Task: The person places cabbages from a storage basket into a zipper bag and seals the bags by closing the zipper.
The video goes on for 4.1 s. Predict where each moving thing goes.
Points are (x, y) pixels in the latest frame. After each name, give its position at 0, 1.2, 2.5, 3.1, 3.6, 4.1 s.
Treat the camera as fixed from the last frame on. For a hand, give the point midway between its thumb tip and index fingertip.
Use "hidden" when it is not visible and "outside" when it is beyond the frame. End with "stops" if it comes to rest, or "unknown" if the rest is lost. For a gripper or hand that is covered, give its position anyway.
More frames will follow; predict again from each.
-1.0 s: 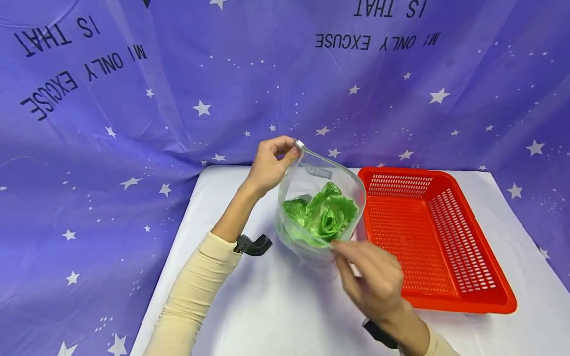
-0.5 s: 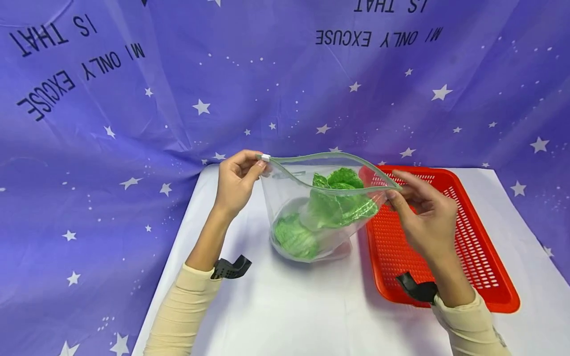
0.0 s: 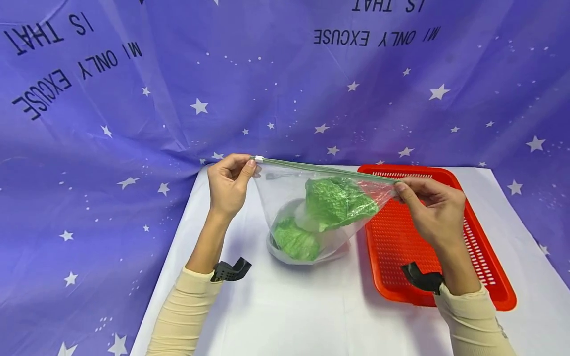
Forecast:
clear zipper bag with green cabbages: (317, 208) (311, 224) (310, 225) (310, 223) (307, 218) (302, 213)
left hand: (252, 161) (264, 171) (262, 173) (260, 172) (252, 168) (237, 166)
right hand: (398, 185) (271, 172) (268, 177) (279, 179) (293, 181) (323, 178)

